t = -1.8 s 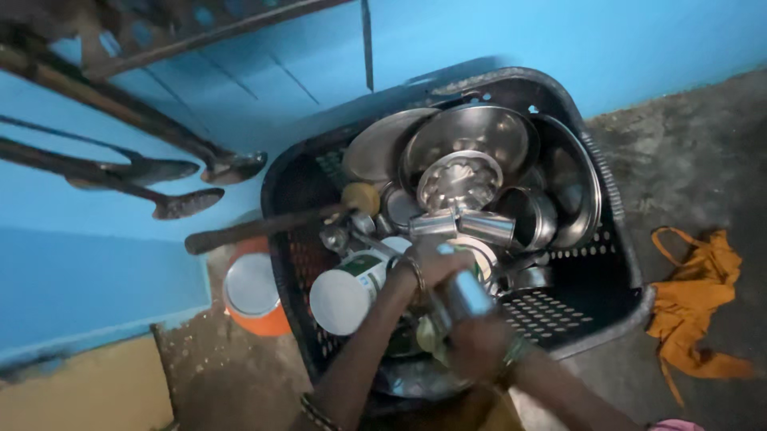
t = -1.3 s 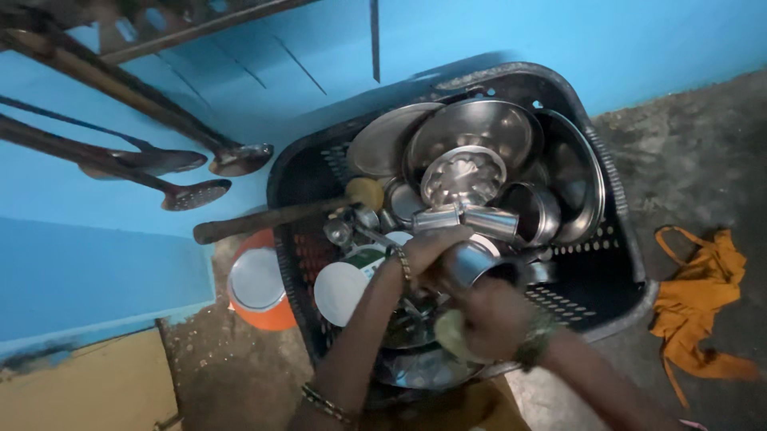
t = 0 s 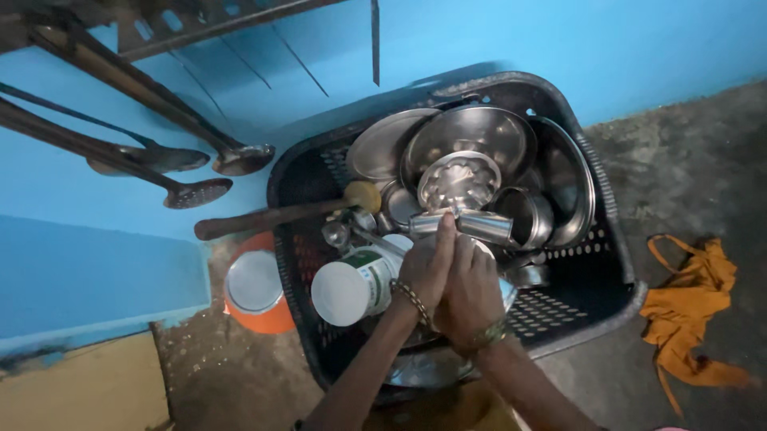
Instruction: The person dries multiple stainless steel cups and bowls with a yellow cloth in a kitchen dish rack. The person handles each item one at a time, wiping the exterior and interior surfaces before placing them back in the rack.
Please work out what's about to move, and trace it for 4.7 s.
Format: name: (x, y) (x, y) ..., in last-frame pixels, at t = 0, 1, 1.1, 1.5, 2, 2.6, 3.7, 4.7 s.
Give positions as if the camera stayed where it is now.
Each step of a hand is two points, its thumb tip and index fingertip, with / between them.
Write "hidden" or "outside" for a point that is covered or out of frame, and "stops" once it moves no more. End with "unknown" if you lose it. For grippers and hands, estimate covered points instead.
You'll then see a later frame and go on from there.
yellow cloth: hidden (508, 254) (508, 235) (505, 233) (518, 237) (459, 218) (464, 304) (490, 245)
steel tumbler: (501, 292) (468, 301) (473, 299) (433, 282) (431, 269) hidden hidden (446, 228)
left hand: (447, 220)/(461, 253) (488, 250)/(484, 217) (499, 270)/(490, 241) (474, 243)/(466, 215) (453, 221)/(450, 199) (444, 198)/(427, 205) (464, 206)/(454, 219) (467, 214)/(463, 219)
right hand: (437, 288)/(452, 228) (533, 186)/(510, 177) (520, 179)/(507, 172) (508, 240)/(541, 192) (554, 222)/(530, 204) (436, 292)/(459, 222) (436, 308)/(474, 217) (469, 274)/(493, 238)

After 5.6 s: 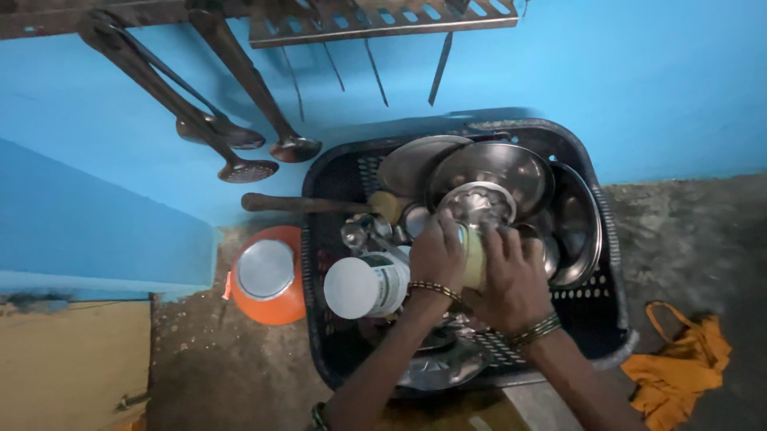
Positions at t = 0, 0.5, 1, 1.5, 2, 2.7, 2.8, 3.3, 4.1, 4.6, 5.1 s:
yellow cloth: (473, 260) (475, 301) (481, 314) (457, 270) (473, 270) (467, 292) (473, 284) (469, 298) (505, 321) (466, 351) (482, 322)
steel tumbler: (461, 243) (457, 260) (458, 268) (442, 242) (437, 247) (457, 260) (457, 250) (435, 257) (500, 250) (472, 286) (489, 259)
left hand: (450, 214)/(452, 225) (446, 227)/(446, 252) (440, 227)/(435, 248) (434, 213)/(430, 229) (443, 243)/(440, 244) (434, 228)/(450, 231) (420, 221)/(433, 220) (429, 221)/(432, 222) (474, 210)/(479, 210) (460, 250)/(469, 257) (481, 220)/(485, 223)
right hand: (466, 296)/(483, 220) (453, 306)/(446, 243) (482, 305)/(469, 289) (447, 296)/(449, 229) (465, 280)/(478, 237) (495, 235)/(484, 228) (506, 227)/(490, 224) (464, 299)/(446, 280) (477, 281)/(472, 280) (460, 308)/(447, 283) (473, 277)/(467, 255)

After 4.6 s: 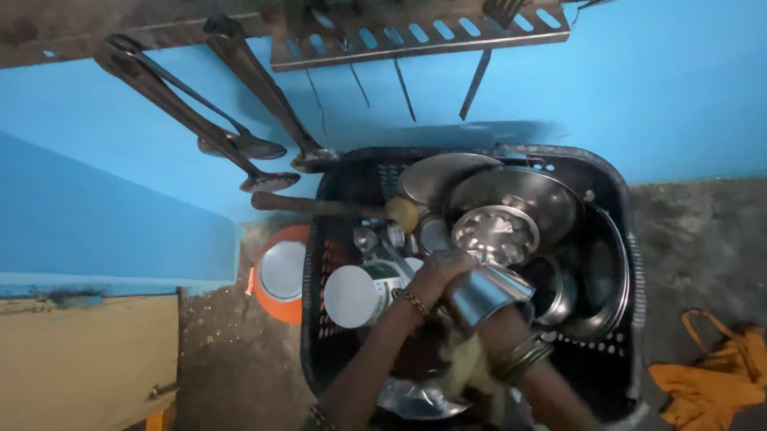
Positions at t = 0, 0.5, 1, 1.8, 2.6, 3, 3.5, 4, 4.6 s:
yellow cloth: (470, 363) (489, 334) (492, 336) hidden (488, 358) (495, 361) (491, 359) (491, 350) (492, 351)
steel tumbler: (481, 297) (501, 269) (499, 270) (478, 304) (481, 305) (514, 316) (521, 299) (523, 277) (476, 246)
steel tumbler: hidden hidden hidden hidden (450, 264) (450, 264) (450, 264) (451, 264) (455, 246)
left hand: (469, 260)/(479, 266) (494, 231)/(499, 232) (494, 230)/(497, 235) (481, 264)/(472, 259) (450, 275)/(461, 283) (485, 302)/(484, 309) (478, 294)/(479, 280) (474, 273)/(474, 269) (460, 264)/(465, 257)
right hand: (467, 318)/(456, 291) (483, 286)/(479, 263) (478, 287)/(472, 267) (475, 360)/(473, 349) (489, 316)/(499, 299) (516, 333)/(523, 329) (517, 321)/(519, 320) (521, 308)/(515, 313) (501, 330)/(517, 325)

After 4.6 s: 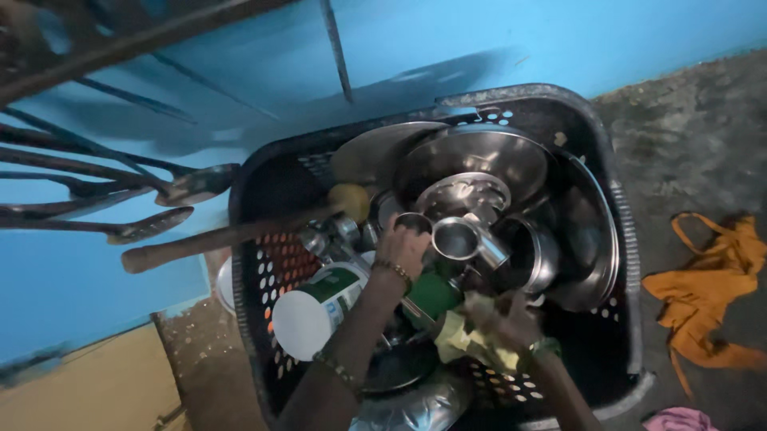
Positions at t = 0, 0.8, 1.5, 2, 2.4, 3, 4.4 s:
yellow cloth: (475, 338) (451, 321) (460, 348) (457, 352) (463, 347) (409, 317) (458, 288)
steel tumbler: (412, 232) (389, 318) hidden hidden hidden (412, 346) (413, 281)
left hand: (420, 254)/(425, 243) (375, 280)/(380, 291) (407, 261)/(399, 274) (410, 267)/(397, 286) (412, 262)/(406, 275) (417, 288)/(427, 262) (371, 280)/(380, 274)
right hand: (480, 315)/(499, 301) (412, 350)/(409, 323) (369, 358)/(379, 291) (368, 358)/(379, 294) (367, 355)/(381, 285) (381, 346)/(393, 278) (427, 306)/(459, 267)

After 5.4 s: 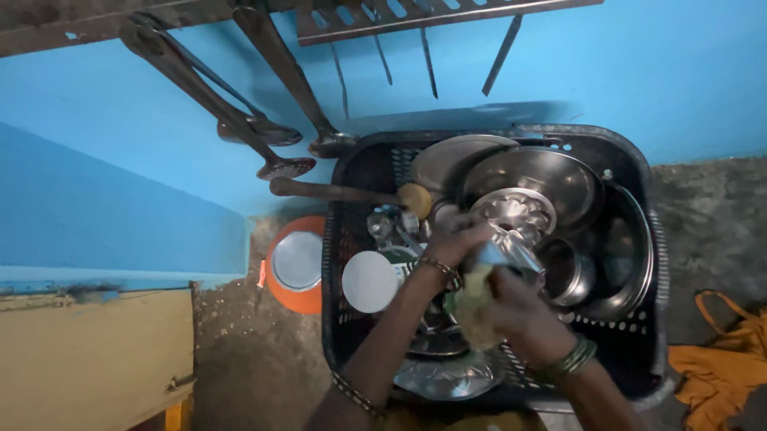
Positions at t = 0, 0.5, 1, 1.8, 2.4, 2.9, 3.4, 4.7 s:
yellow cloth: (475, 306) (470, 326) (468, 342) (469, 329) (473, 306) (465, 326) (472, 301) (480, 299)
steel tumbler: (494, 260) (504, 275) (499, 284) (506, 268) (507, 254) (509, 274) (515, 264) (498, 249)
left hand: (491, 229)/(493, 225) (510, 244)/(511, 239) (502, 255)/(494, 262) (494, 237)/(500, 237) (511, 218)/(514, 224) (522, 240)/(516, 237) (518, 224)/(523, 227) (472, 203)/(485, 210)
right hand: (479, 302)/(473, 280) (468, 317)/(474, 281) (479, 343)/(479, 326) (480, 317)/(475, 286) (476, 296)/(482, 276) (477, 314)/(475, 289) (486, 320)/(482, 274) (494, 283)/(494, 255)

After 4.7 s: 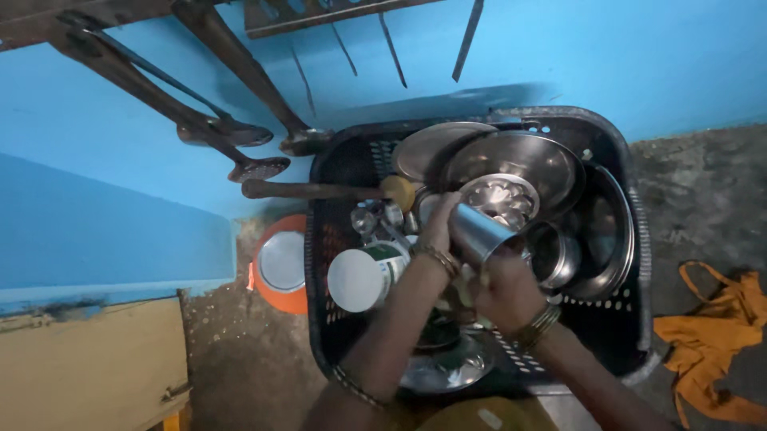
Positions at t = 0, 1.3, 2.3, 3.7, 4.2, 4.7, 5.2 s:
yellow cloth: (465, 287) (479, 288) (472, 311) (460, 293) (472, 304) (484, 293) (540, 247)
steel tumbler: (481, 235) (496, 228) (500, 248) (499, 251) (505, 255) (525, 221) (503, 245)
left hand: (452, 189)/(467, 195) (471, 190)/(479, 185) (506, 206)/(510, 206) (498, 211)/(490, 217) (505, 218)/(506, 224) (503, 185)/(516, 191) (497, 203)/(491, 213)
right hand: (477, 270)/(477, 241) (476, 277)/(480, 261) (479, 285)/(483, 252) (481, 290)/(478, 250) (479, 305)/(479, 272) (500, 249)/(491, 230) (481, 291)/(469, 265)

